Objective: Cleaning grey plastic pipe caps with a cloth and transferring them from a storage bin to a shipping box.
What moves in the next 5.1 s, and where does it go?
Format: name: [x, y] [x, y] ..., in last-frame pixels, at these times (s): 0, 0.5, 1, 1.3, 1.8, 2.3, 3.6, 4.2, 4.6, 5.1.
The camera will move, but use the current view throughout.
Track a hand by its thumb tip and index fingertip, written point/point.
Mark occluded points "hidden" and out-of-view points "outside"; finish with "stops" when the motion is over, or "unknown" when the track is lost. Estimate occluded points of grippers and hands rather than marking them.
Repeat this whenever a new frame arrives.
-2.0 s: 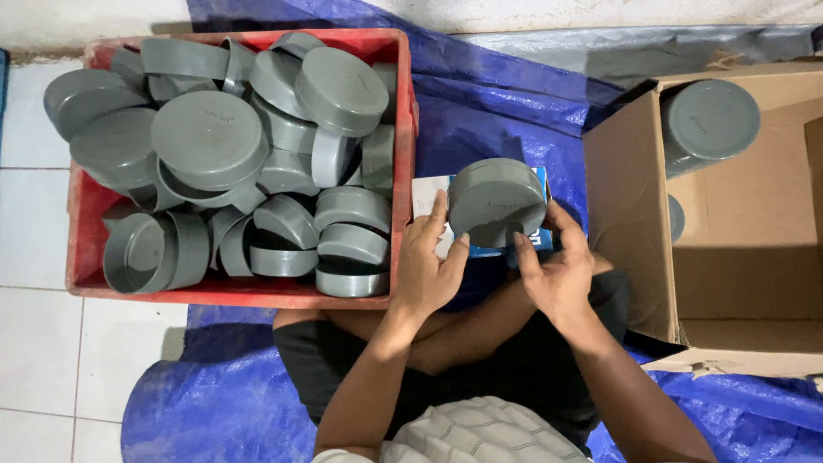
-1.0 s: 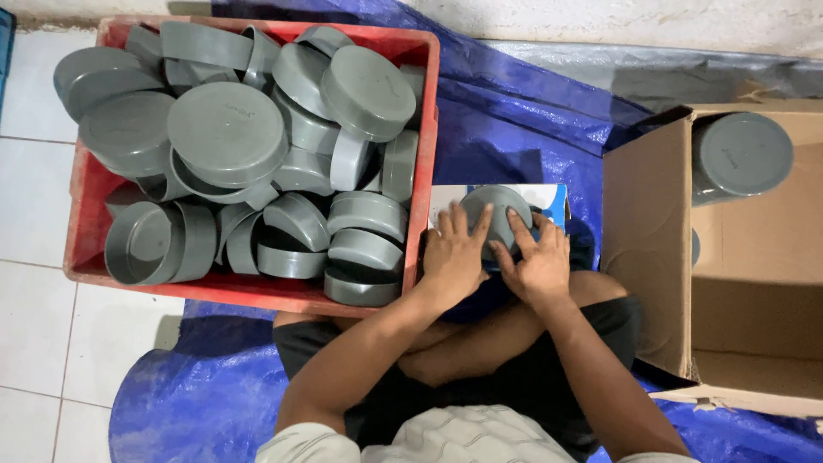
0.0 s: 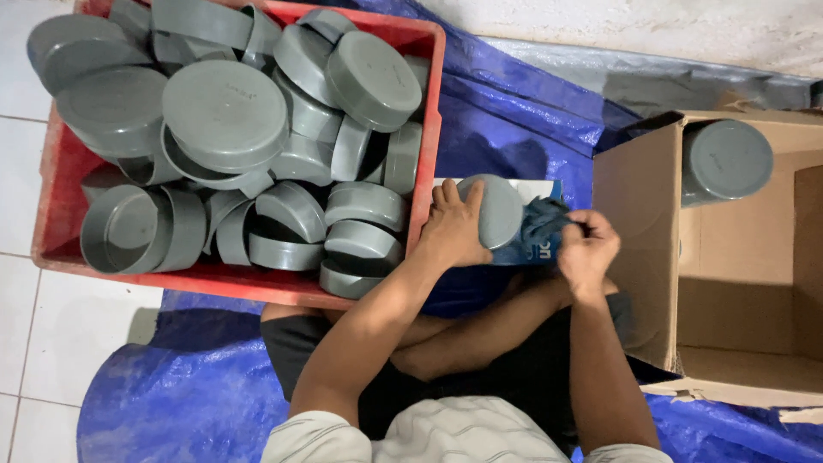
dark blue cloth: [544, 223] [490, 206] [491, 230] [497, 220] [493, 223] [497, 230] [494, 233] [509, 205] [504, 223] [495, 234]
left hand: [485, 257]/[477, 185] [483, 258]/[475, 203] [466, 246]/[482, 183] [476, 259]/[486, 180] [470, 245]/[486, 179] [473, 254]/[487, 181] [468, 245]/[482, 181] [480, 259]/[485, 181] [482, 259]/[485, 180] [472, 254]/[490, 182]
right hand: [572, 228]/[568, 218] [491, 247]/[494, 211] [493, 252]/[492, 229] [516, 222]/[502, 206] [490, 238]/[490, 221] [499, 241]/[498, 211] [487, 245]/[482, 214] [501, 220]/[510, 194] [498, 227]/[500, 203] [494, 239]/[493, 213]

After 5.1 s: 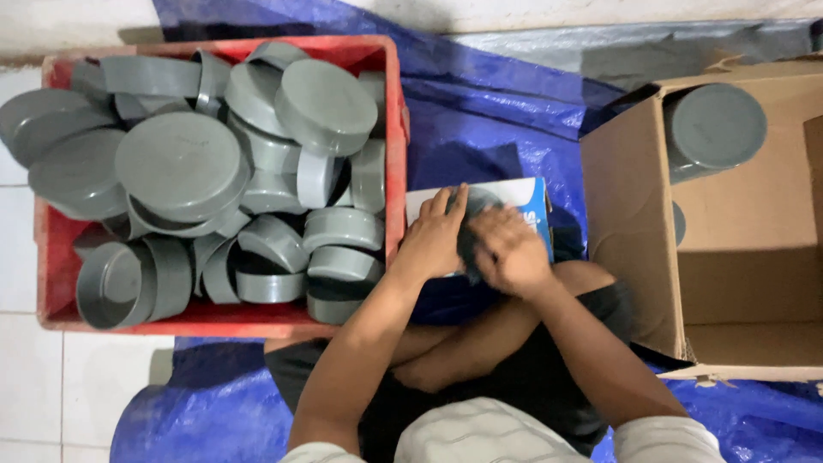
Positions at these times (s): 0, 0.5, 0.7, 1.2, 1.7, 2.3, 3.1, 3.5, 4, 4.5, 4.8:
grey plastic pipe cap: [469, 224] [478, 220] [473, 227] [468, 216] [470, 219] [485, 216] [464, 221] [464, 214] [475, 219] [468, 210] [465, 215]
dark blue cloth: [475, 240] [487, 217] [472, 253] [474, 246] [491, 221] [474, 251] [473, 256] [469, 261] [476, 246] [488, 222] [487, 227]
left hand: [456, 262]/[463, 187] [464, 268]/[457, 188] [455, 259]/[479, 196] [457, 260]/[450, 186] [468, 264]/[460, 187] [453, 246]/[476, 197] [456, 233]/[450, 181] [446, 250]/[455, 184] [457, 259]/[465, 189] stops
right hand: [475, 245]/[469, 219] [482, 224]/[480, 197] [464, 259]/[458, 233] [477, 250]/[466, 229] [497, 222]/[489, 201] [475, 258]/[464, 238] [465, 263]/[457, 241] [463, 266]/[454, 247] [478, 246]/[468, 225] [488, 234]/[483, 211] [489, 235]/[482, 211]

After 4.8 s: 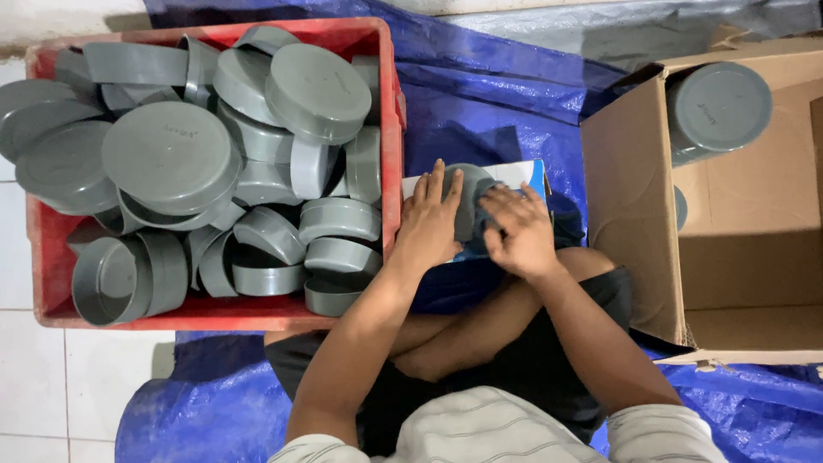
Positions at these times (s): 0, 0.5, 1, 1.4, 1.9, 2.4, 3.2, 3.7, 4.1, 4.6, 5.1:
grey plastic pipe cap: [463, 203] [465, 202] [467, 203] [465, 202] [466, 203] [465, 201] [466, 204] [464, 197] [473, 189] [497, 210] [489, 220]
dark blue cloth: [485, 215] [489, 218] [486, 226] [492, 216] [491, 216] [489, 213] [495, 236] [494, 203] [504, 208] [517, 237] [491, 203]
left hand: [454, 251]/[460, 174] [454, 246]/[458, 173] [458, 248]/[459, 175] [457, 247]/[461, 175] [455, 246]/[459, 176] [453, 248]/[460, 175] [459, 257]/[459, 175] [460, 249]/[447, 174] [485, 235]/[448, 169] [491, 240]/[475, 193] [484, 242]/[475, 204]
right hand: [487, 223]/[480, 199] [488, 232]/[479, 210] [486, 245]/[477, 221] [491, 230]/[485, 206] [491, 232]/[483, 208] [487, 224]/[481, 196] [515, 217]/[507, 202] [486, 217]/[486, 195] [499, 223]/[498, 203] [550, 199]/[534, 183] [486, 224]/[475, 201]

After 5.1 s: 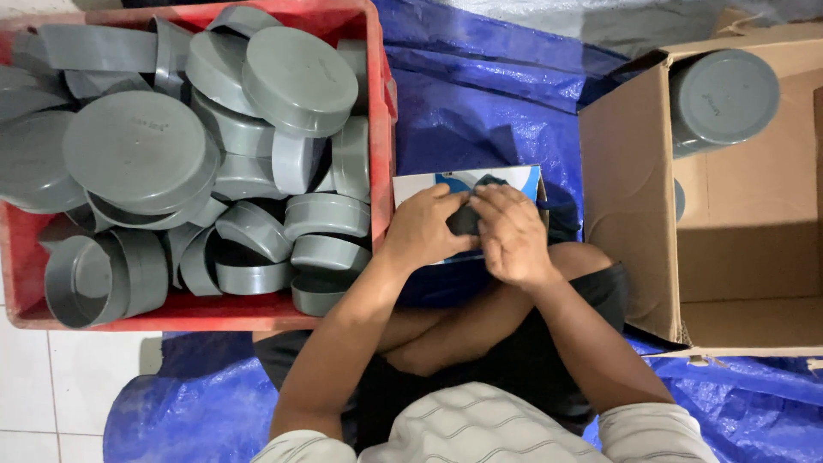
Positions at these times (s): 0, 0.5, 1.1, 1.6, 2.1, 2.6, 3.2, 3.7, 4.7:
dark blue cloth: [486, 201] [508, 218] [514, 210] [478, 213] [487, 211] [504, 200] [503, 201] [512, 197] [504, 202]
left hand: [479, 240]/[469, 200] [477, 244]/[477, 197] [466, 239]/[465, 194] [480, 246]/[477, 204] [472, 252]/[471, 203] [471, 243]/[471, 198] [465, 249]/[466, 201] [468, 241]/[469, 195] [457, 242]/[459, 198]
right hand: [481, 223]/[469, 198] [526, 200]/[511, 182] [527, 207]/[516, 187] [478, 222]/[473, 197] [484, 227]/[482, 199] [518, 210]/[504, 188] [513, 211]/[502, 189] [523, 203]/[512, 183] [509, 210]/[502, 189]

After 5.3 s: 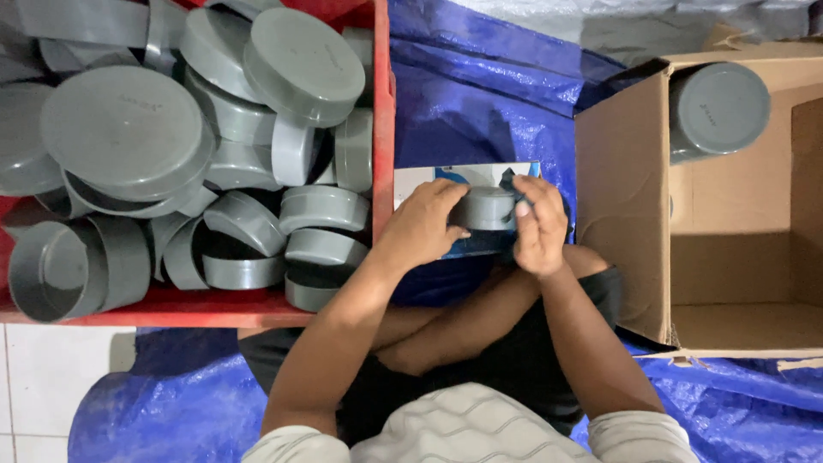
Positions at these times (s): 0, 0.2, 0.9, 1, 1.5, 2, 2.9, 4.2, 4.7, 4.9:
grey plastic pipe cap: [486, 208] [480, 212] [477, 209] [481, 201] [471, 214] [464, 226] [473, 230] [474, 224] [470, 221] [462, 235]
dark blue cloth: [514, 193] [501, 202] [496, 201] [514, 192] [505, 190] [484, 194] [484, 192] [497, 198] [495, 199] [475, 200]
left hand: [469, 237]/[471, 189] [481, 238]/[484, 188] [479, 227]/[486, 188] [481, 220]/[490, 177] [470, 193]/[466, 177] [460, 190]/[460, 191] [458, 189]/[459, 198] [448, 195]/[453, 177] [443, 193]/[450, 173] [453, 207]/[461, 178]
right hand: [524, 205]/[515, 180] [498, 216]/[496, 188] [486, 220]/[495, 184] [518, 208]/[520, 174] [498, 199]/[513, 178] [483, 217]/[471, 202] [483, 208]/[487, 178] [498, 212]/[512, 201] [494, 216]/[512, 205] [473, 215]/[482, 198]

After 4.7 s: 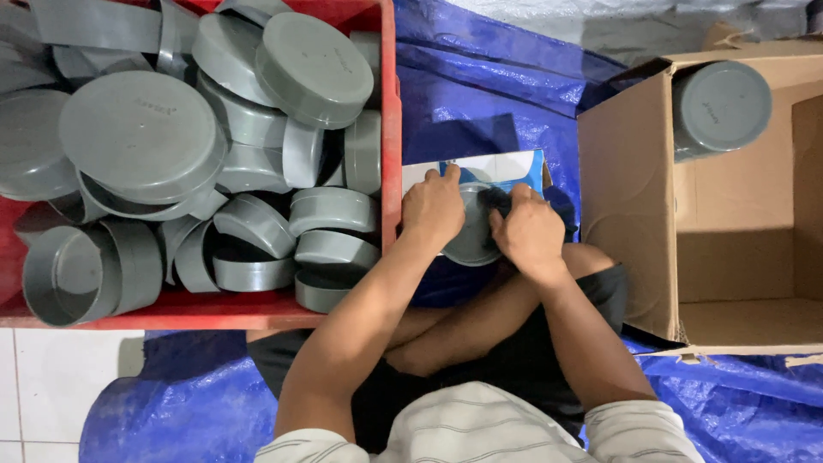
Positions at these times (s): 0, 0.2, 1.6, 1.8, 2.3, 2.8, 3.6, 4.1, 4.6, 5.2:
grey plastic pipe cap: [472, 224] [464, 238] [475, 227] [471, 240] [476, 224] stops
dark blue cloth: [496, 202] [477, 203] [496, 201] [481, 203] [500, 195] [504, 202] [494, 200] [488, 208] [493, 205] [455, 261]
left hand: [445, 197]/[451, 177] [454, 211]/[462, 182] [451, 200]/[455, 185] [461, 201]/[474, 188] [459, 192]/[461, 187] [459, 191]/[463, 183] [455, 197]/[462, 183] [461, 193]/[469, 184] stops
right hand: [495, 218]/[513, 207] [475, 218]/[484, 201] [497, 211]/[509, 203] [478, 218]/[487, 193] [495, 208]/[514, 183] [495, 215]/[515, 184] [479, 222]/[498, 211] [475, 237]/[493, 197] [459, 274]/[481, 211] [462, 281]/[462, 255]

